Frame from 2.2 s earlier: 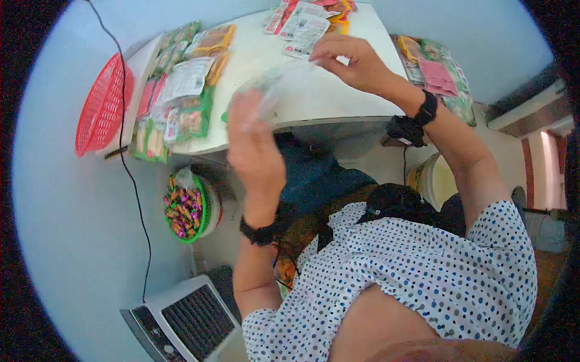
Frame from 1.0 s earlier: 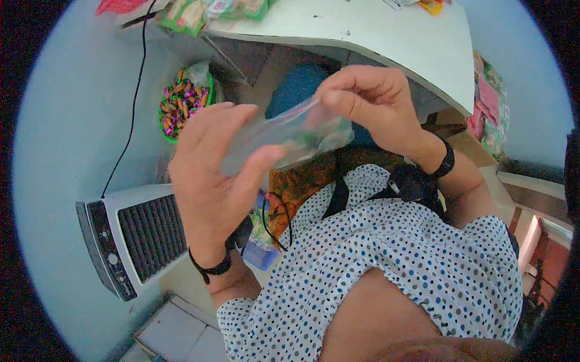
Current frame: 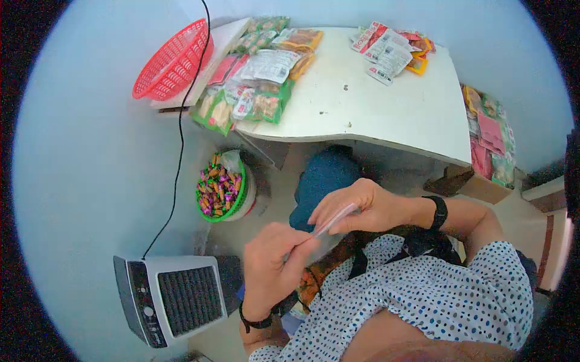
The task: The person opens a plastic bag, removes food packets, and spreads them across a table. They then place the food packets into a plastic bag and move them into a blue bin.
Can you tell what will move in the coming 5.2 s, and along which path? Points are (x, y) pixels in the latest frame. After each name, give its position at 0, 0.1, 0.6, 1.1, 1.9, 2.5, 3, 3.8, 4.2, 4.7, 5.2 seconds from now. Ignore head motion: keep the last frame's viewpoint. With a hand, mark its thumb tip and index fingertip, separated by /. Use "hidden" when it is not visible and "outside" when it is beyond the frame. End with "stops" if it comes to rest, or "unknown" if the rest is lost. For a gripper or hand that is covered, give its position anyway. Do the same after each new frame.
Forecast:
clear zip bag of green food packets: (324, 237) (324, 238) (349, 229) (325, 222) (319, 230) (342, 205) (269, 231) (242, 287) (249, 282) (270, 302) (295, 285)
left hand: (312, 243)/(308, 239) (307, 241)/(301, 238) (322, 246)/(317, 242) (306, 212)/(306, 207) (283, 213)/(284, 208) (324, 232)/(312, 210) (268, 237)/(268, 238) (254, 293)/(249, 289) (263, 293)/(253, 287) (273, 294)/(275, 293) (283, 239)/(275, 234)
right hand: (336, 236)/(324, 229) (330, 230)/(319, 227) (344, 237)/(334, 234) (348, 237)/(324, 196) (334, 232)/(316, 216) (325, 227)/(311, 205) (316, 194)/(304, 170) (334, 190)/(328, 171) (369, 194)/(358, 177) (432, 198)/(422, 181) (405, 208)/(399, 194)

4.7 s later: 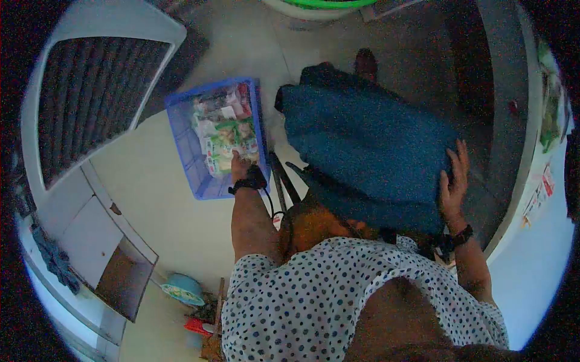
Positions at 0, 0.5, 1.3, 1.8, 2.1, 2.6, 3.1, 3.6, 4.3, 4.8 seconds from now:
clear zip bag of green food packets: (231, 149) (264, 145) stops
bag of white-backed food packets: outside outside outside outside outside (461, 7) outside outside (253, 158) (264, 156)
left hand: (238, 145)/(238, 146) (294, 91)/(288, 83) unknown
right hand: (444, 170)/(449, 149) (409, 158)/(415, 141) (415, 109)/(417, 90) (416, 111)/(419, 93) (419, 116)/(422, 99) (406, 123)/(411, 107) (402, 123)/(405, 106) (401, 119)/(406, 103) (419, 142)/(423, 128) (420, 144)/(424, 130)

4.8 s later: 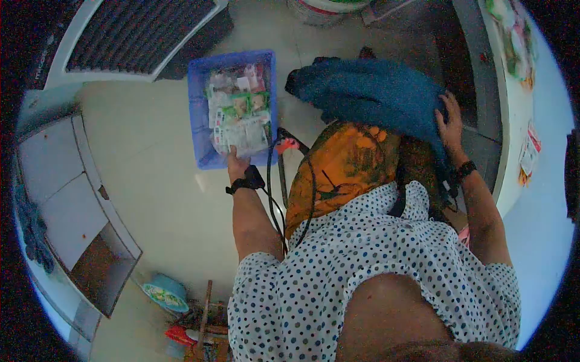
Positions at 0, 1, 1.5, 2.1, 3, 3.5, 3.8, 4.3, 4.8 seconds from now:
bag of green chicken-feet packets: outside outside (502, 6) (508, 11) hidden hidden hidden hidden hidden
right hand: (437, 111)/(442, 95) (444, 99)/(446, 85) (442, 92)/(445, 77) (444, 88)/(445, 74) (452, 86)/(453, 71) stops

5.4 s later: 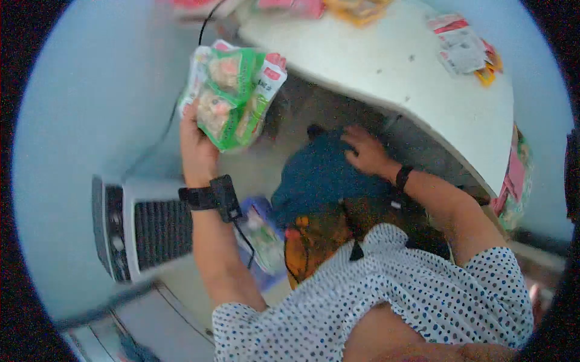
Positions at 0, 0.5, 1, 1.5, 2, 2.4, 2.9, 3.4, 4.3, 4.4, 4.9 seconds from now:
bag of green chicken-feet packets: (222, 91) (256, 241) (260, 232) (272, 233) hidden hidden hidden hidden hidden hidden hidden
bag of green packets with pale strips: (256, 107) (270, 247) (271, 231) (279, 229) hidden hidden hidden hidden hidden hidden hidden
bag of pink food packets: (292, 6) (292, 6) (292, 6) (292, 6) (292, 6) (292, 6) outside outside (333, 3) outside outside
left hand: (211, 106)/(213, 87) (248, 249)/(247, 243) (254, 242)/(257, 235) (278, 244)/(280, 243) (259, 163)/(258, 160) (330, 34)/(319, 21) (308, 9)/outside (304, 5)/outside outside/(304, 3) (316, 3)/(303, 1) (311, 6)/(295, 2)
right hand: (349, 154)/(344, 138) (380, 153)/(376, 140) (404, 160)/(398, 146) (401, 178)/(393, 163) (395, 161)/(392, 145) (378, 160)/(377, 143) (369, 155)/(368, 139) stops

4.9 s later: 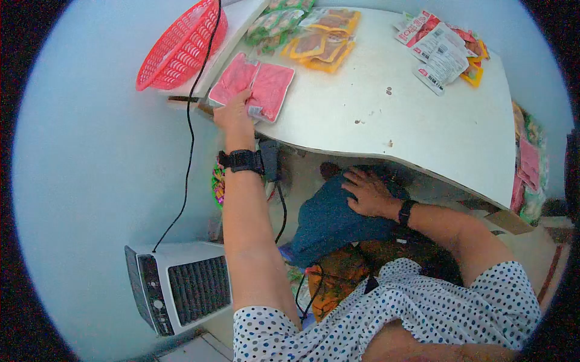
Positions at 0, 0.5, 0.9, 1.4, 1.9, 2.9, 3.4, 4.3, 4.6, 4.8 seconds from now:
bag of pink food packets: (254, 86) (223, 107) (238, 240) (303, 272) (273, 263) (306, 265) stops
bag of yellow food packets: (319, 51) (319, 51) (319, 51) (319, 51) (319, 51) (319, 51) (368, 37) (373, 8) (367, 10) (374, 12)
bag of yellow food packets: (333, 21) (333, 21) (333, 21) (333, 21) (333, 21) (333, 21) (333, 21) (333, 21) (377, 21) (382, 22)
left hand: (250, 91)/(236, 88) (243, 109)/(229, 100) (244, 234)/(241, 223) (316, 279)/(307, 275) (286, 273)/(282, 273) (319, 86)/(317, 86) (359, 38)/(359, 30) (368, 8)/outside (355, 22)/(357, 6) (361, 23)/(364, 12)
right hand: (351, 201)/(345, 185) (347, 199)/(340, 184) (356, 195)/(348, 183) (382, 184)/(375, 172) (382, 190)/(373, 180) (381, 189)/(378, 173) (370, 188)/(369, 172) (373, 190)/(370, 176) stops

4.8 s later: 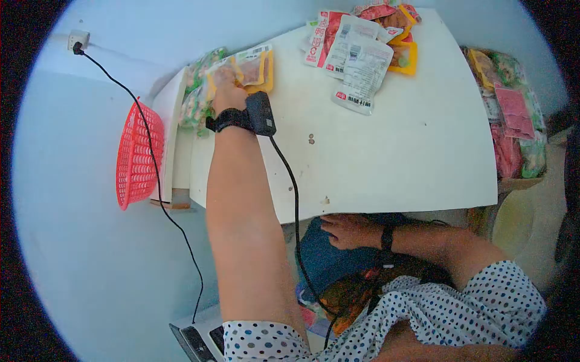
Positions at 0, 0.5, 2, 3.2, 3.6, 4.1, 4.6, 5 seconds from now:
bag of yellow food packets: (240, 71) (243, 69) (310, 311) (287, 325) (287, 325) hidden hidden hidden
bag of yellow food packets: (259, 67) (261, 63) (320, 299) hidden hidden hidden hidden hidden
bag of green snack packets: (196, 107) (196, 107) (196, 107) (196, 107) (196, 107) (207, 73) (205, 77) (203, 77)
left hand: (240, 88)/(236, 72) (242, 67)/(241, 59) (313, 312)/(310, 308) (257, 289)/(256, 283) (184, 153)/(204, 149) (200, 82)/(194, 75) (200, 101)/(194, 87) (200, 98)/(194, 87)
right hand: (332, 237)/(325, 225) (329, 239)/(322, 227) (352, 190)/(343, 181) (344, 200)/(334, 188) (331, 214)/(325, 198) (316, 214)/(307, 195) (318, 216)/(310, 202) (318, 216)/(311, 202)

